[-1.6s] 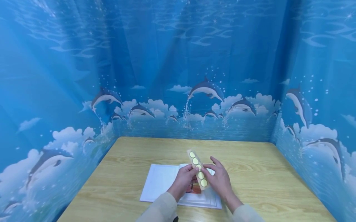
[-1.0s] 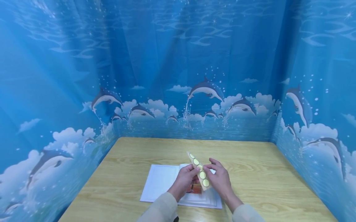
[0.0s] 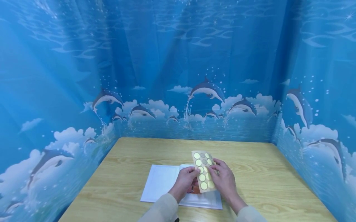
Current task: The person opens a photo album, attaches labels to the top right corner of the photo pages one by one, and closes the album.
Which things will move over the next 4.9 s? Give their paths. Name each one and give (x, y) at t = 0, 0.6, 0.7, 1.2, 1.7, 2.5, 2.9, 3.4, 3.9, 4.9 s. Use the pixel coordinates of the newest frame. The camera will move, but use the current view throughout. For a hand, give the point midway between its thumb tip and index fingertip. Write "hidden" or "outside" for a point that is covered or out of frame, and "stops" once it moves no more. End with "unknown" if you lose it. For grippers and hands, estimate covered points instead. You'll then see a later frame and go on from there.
sheet of round gold stickers: (204, 171) (208, 171) (207, 174) (218, 179) (233, 190) (236, 190) stops
round gold sticker: hidden (218, 164) (222, 164) (235, 164) (242, 165) (236, 166) (230, 167) (220, 165) (207, 165) (199, 169)
left hand: (201, 171) (203, 172) (203, 172) (213, 178) (229, 186) (221, 180) (204, 175) (195, 182) (197, 184) (197, 184)
right hand: (208, 168) (218, 166) (221, 166) (236, 165) (244, 165) (238, 167) (233, 167) (222, 166) (209, 165) (200, 169)

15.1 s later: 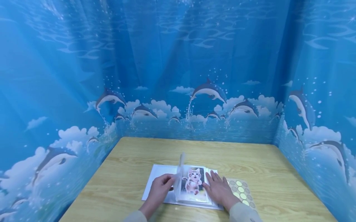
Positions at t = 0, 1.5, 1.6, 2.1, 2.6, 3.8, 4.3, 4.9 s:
left hand: (175, 178) (153, 187) (152, 187) (149, 185) (156, 179) (187, 179) (194, 185) (196, 187)

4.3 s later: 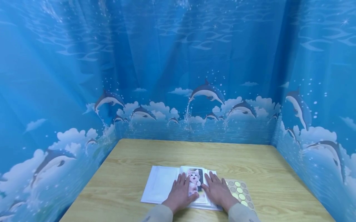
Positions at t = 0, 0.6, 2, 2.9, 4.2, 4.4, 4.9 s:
sheet of round gold stickers: (240, 194) (240, 194) (240, 194) (236, 198) (234, 184) (234, 182) (231, 174)

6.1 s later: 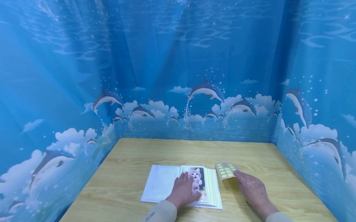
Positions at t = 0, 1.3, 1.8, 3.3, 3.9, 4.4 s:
sheet of round gold stickers: (227, 170) (225, 171) (224, 171) (215, 169) stops
right hand: (235, 175) (236, 174) (236, 174) (229, 181) (225, 168) (216, 164)

